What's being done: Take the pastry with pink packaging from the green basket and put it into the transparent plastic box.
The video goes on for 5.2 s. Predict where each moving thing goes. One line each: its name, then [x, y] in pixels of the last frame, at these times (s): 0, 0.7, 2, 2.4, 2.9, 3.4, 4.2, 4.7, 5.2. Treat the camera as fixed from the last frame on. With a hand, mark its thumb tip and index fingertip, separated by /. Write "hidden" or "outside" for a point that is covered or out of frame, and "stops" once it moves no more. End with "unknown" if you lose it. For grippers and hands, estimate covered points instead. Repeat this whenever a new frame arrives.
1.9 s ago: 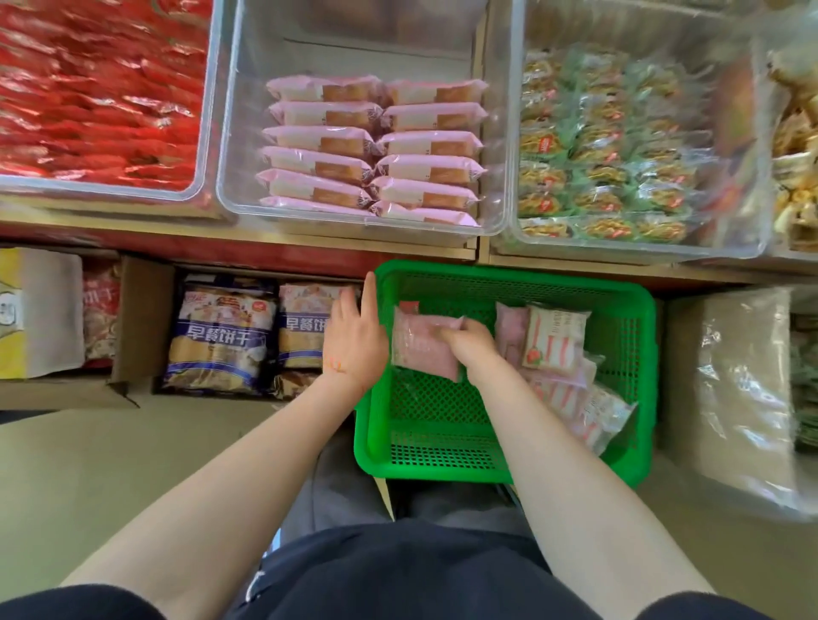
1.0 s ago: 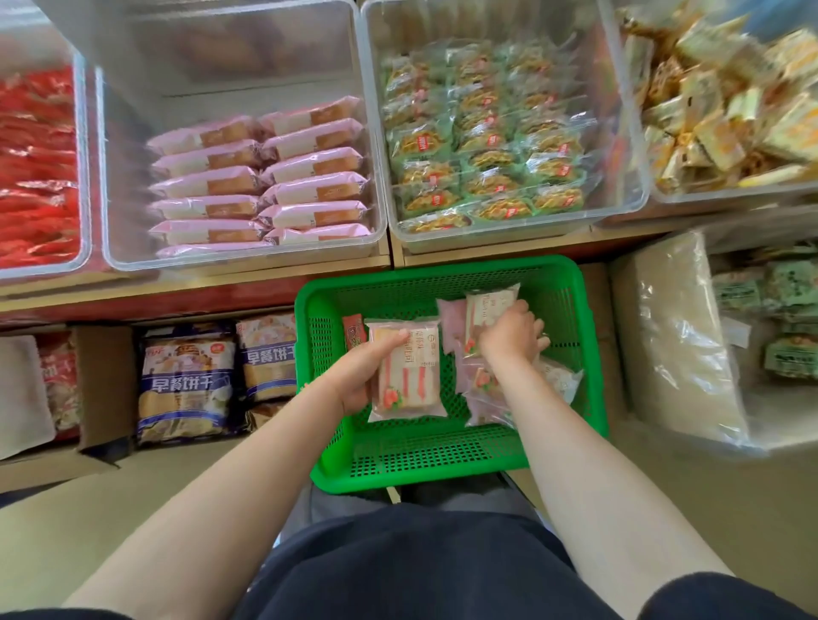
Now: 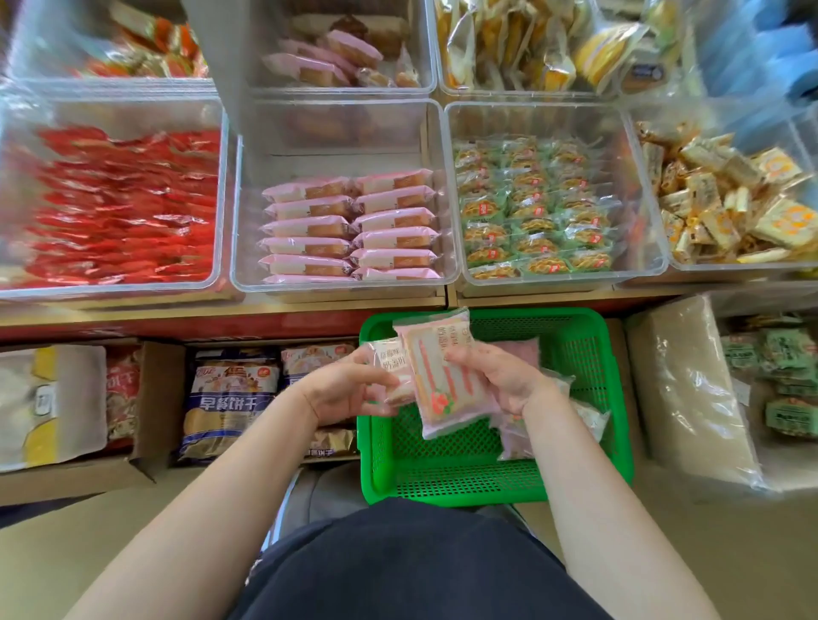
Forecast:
pink-wrapped pastry: [390, 372] [297, 169] [309, 168] stops
pink-wrapped pastry: [445, 372] [391, 160] [383, 166] stops
pink-wrapped pastry: [527, 405] [527, 405] [527, 405] [527, 405] [538, 406] [523, 400] [480, 380] [465, 386] [342, 220]
pink-wrapped pastry: [585, 419] [585, 419] [585, 419] [585, 419] [585, 419] [585, 419] [539, 416] [512, 377] [449, 266]
left hand: [398, 384]/[404, 358] [302, 177]/[298, 172] [348, 189]/[345, 215] [425, 323]/[437, 331] [473, 384]/[479, 392] [527, 391]/[506, 381] [460, 397]/[451, 361] [440, 384]/[443, 368] [334, 266]/[355, 246]
right hand: [443, 354]/[434, 356] [393, 152]/[391, 155] [370, 167]/[359, 181] [461, 317]/[447, 330] [522, 398]/[559, 374] [522, 360]/[521, 361] [523, 390]/[529, 382] [502, 393]/[485, 363] [468, 233]/[429, 247]

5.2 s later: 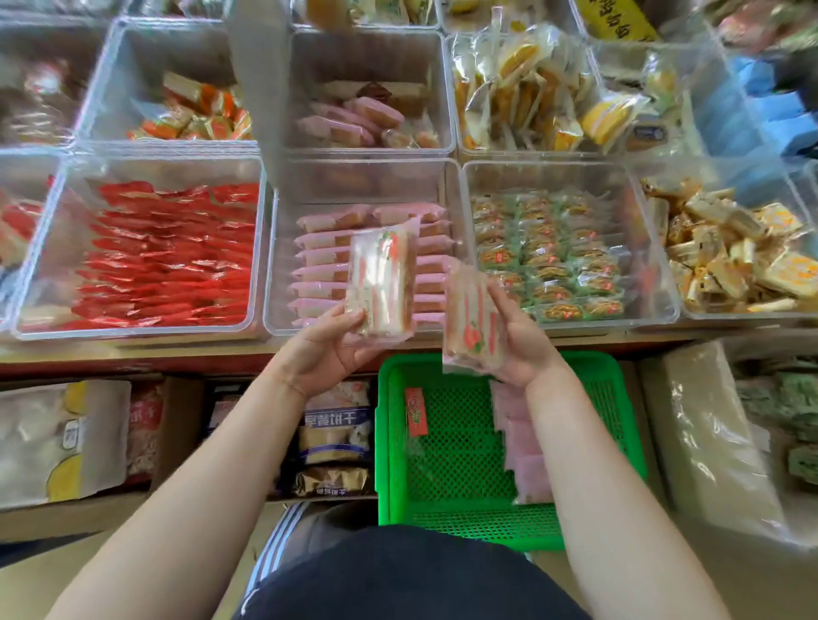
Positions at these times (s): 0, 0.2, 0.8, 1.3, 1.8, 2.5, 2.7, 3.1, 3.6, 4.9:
pink-wrapped pastry: [409, 212] [409, 212] [409, 212] [409, 212] [409, 212] [400, 217] [397, 219] [392, 222] [397, 218] [410, 217]
pink-wrapped pastry: [382, 281] [332, 261] [333, 180] [347, 202] [335, 194] stops
pink-wrapped pastry: [476, 320] [433, 289] [398, 183] [394, 204] [391, 200] [408, 197] stops
left hand: [369, 319]/[385, 297] [345, 302]/[361, 276] [322, 193]/[331, 176] [329, 214]/[340, 203] [369, 252]/[358, 219] [368, 253]/[365, 234] [367, 245]/[364, 223] [357, 266]/[348, 238] [395, 305]/[389, 253] [400, 283]/[383, 308]
right hand: [490, 285]/[452, 296] [427, 275]/[412, 274] [413, 176]/[399, 162] [411, 195]/[399, 189] [417, 200]/[404, 192] [381, 220]/[380, 192] [390, 223]/[386, 201] [415, 209]/[409, 206] [414, 216]/[404, 208] [418, 258]/[411, 281]

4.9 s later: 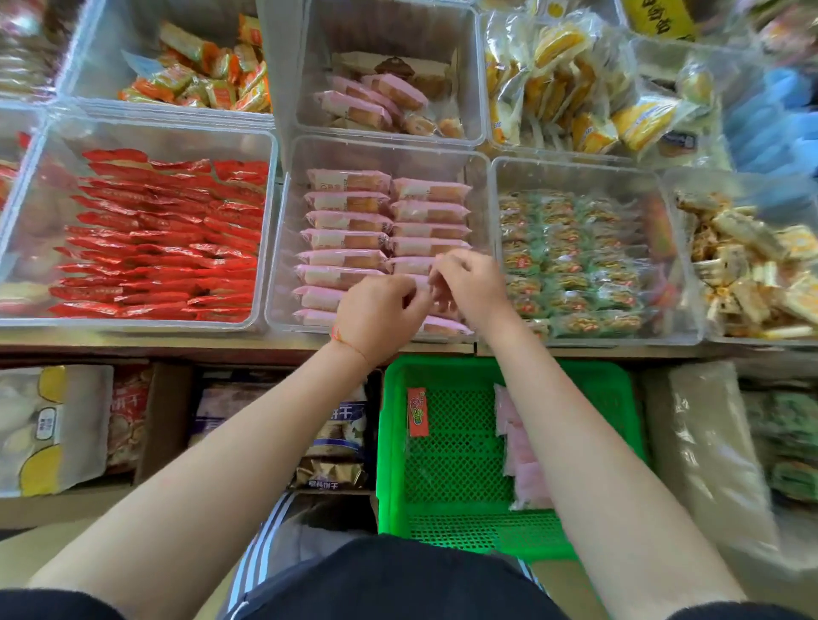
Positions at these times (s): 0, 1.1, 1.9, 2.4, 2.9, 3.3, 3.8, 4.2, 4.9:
pink-wrapped pastry: [506, 408] [506, 408] [526, 409] [532, 405] [461, 410] [315, 392] [385, 261] [396, 155] [340, 164]
pink-wrapped pastry: [530, 486] [538, 496] [474, 433] [455, 440] [404, 435] [265, 409] [275, 265] [342, 256] [339, 251]
pink-wrapped pastry: [519, 447] [518, 468] [446, 442] [427, 441] [378, 435] [256, 418] [284, 302] [336, 292] [337, 294]
left hand: [422, 289]/[402, 316] [489, 447]/[486, 452] [481, 416]/[462, 421] [456, 417]/[442, 422] [411, 408]/[397, 408] [279, 372]/[291, 370] [255, 235]/[250, 243] [321, 212]/[300, 189] [297, 216]/[269, 181]
right hand: [442, 263]/[433, 286] [546, 504]/[541, 451] [536, 418]/[527, 428] [528, 407]/[524, 406] [453, 417]/[471, 413] [304, 397]/[333, 385] [383, 301]/[395, 286] [415, 178]/[427, 164] [366, 157]/[367, 134]

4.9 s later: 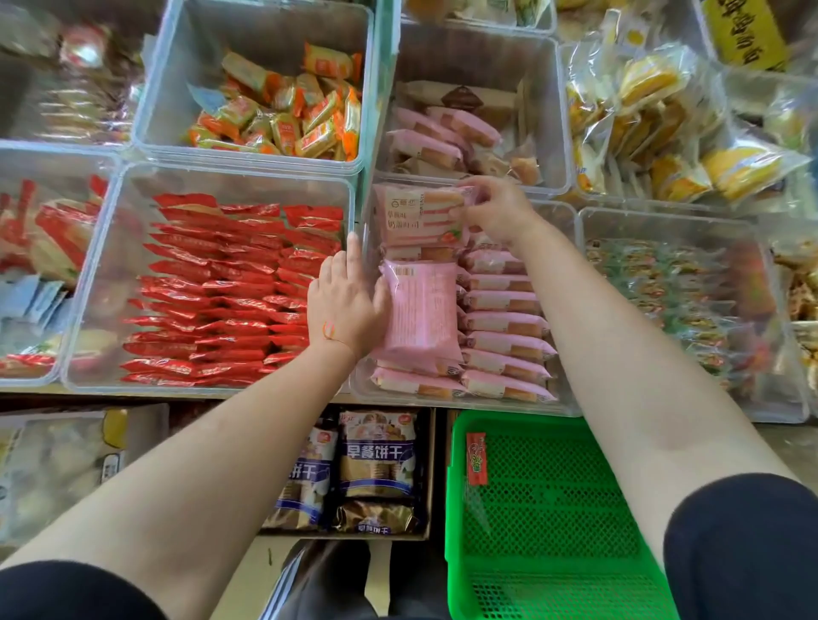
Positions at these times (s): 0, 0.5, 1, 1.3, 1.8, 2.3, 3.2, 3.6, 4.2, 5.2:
pink-wrapped pastry: [423, 217] [429, 191] stops
pink-wrapped pastry: [421, 311] [417, 310] [433, 296] [521, 307] [446, 275] [431, 219] [416, 232] [403, 219] [427, 232] [427, 232]
pink-wrapped pastry: [417, 355] [417, 355] [420, 346] [503, 346] [491, 334] [491, 334] [491, 334] [491, 334] [491, 334] [513, 288]
left hand: [380, 275]/[349, 235] [368, 276]/[346, 236] [363, 276]/[347, 236] [363, 277]/[347, 235] [363, 276]/[345, 236] [363, 276]/[345, 237] [362, 276]/[345, 237] [361, 276]/[345, 235] [364, 277]/[347, 236] [376, 302]/[352, 258]
right hand: [452, 212]/[452, 185] [436, 262]/[441, 290] [423, 295]/[441, 299] [525, 295]/[570, 295] [489, 262]/[463, 233] [445, 226]/[454, 210] [421, 238]/[459, 157] [391, 237]/[416, 171] [420, 236]/[455, 183] [530, 290]/[530, 284]

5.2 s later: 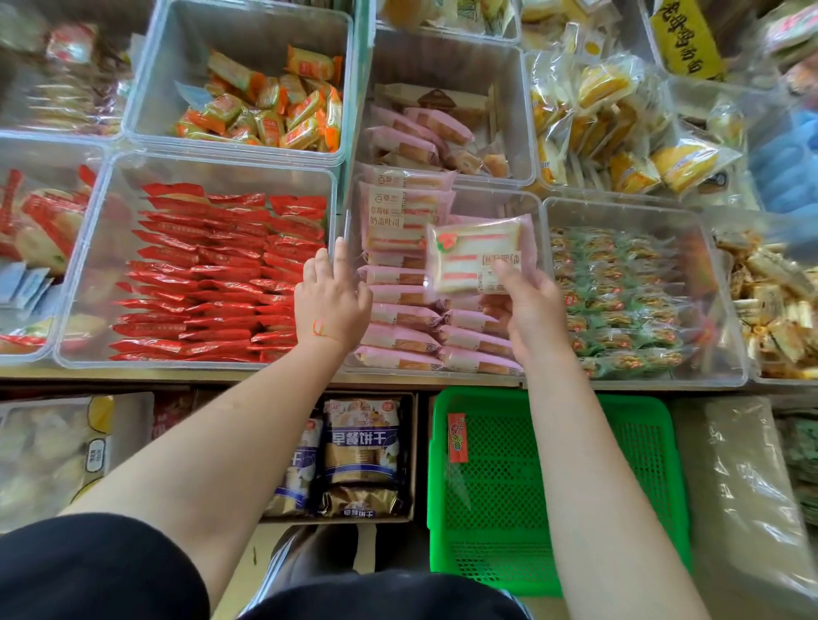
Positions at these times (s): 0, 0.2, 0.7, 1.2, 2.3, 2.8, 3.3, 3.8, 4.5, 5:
pink-wrapped pastry: [479, 257] [460, 265] [461, 270] [385, 242] [388, 234] [395, 233] [400, 240] stops
left hand: [358, 282]/[336, 242] [357, 283]/[334, 243] [356, 280]/[335, 242] [356, 281]/[335, 243] [355, 282]/[335, 242] [356, 283]/[336, 241] [358, 312]/[361, 287] [366, 333]/[369, 333] [363, 320]/[367, 323] [361, 324]/[363, 330]
right hand: [497, 264]/[498, 261] [478, 279]/[474, 276] [475, 252]/[470, 249] [390, 236]/[379, 230] [370, 231]/[376, 192] [359, 236]/[369, 190] [426, 342]/[425, 341] [456, 342]/[446, 347] [442, 337]/[437, 333] [465, 325]/[452, 324]

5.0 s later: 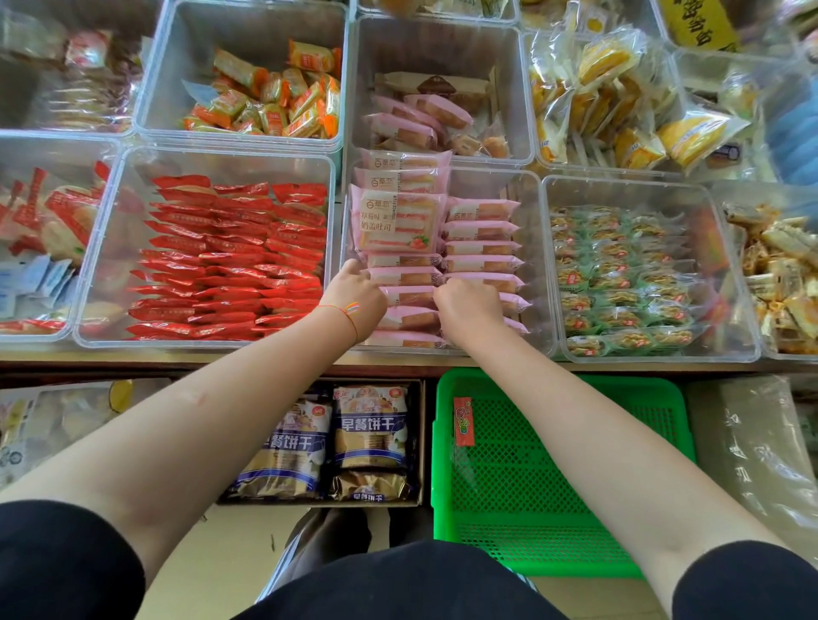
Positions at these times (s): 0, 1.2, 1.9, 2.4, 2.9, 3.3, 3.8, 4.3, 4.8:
left hand: [360, 304]/[363, 310] [393, 292]/[390, 282] [447, 303]/[442, 292] [444, 312]/[440, 312] [438, 326]/[430, 331] [462, 338]/[441, 343] [451, 323]/[439, 335] [472, 316]/[472, 284] [470, 304]/[459, 266]
right hand: [464, 304]/[451, 303] [451, 273]/[451, 279] [507, 319]/[505, 319] [533, 306]/[528, 297] [521, 335]/[522, 338] [526, 318]/[525, 318] [526, 324]/[528, 328] [495, 299]/[487, 264] [467, 248]/[475, 226]

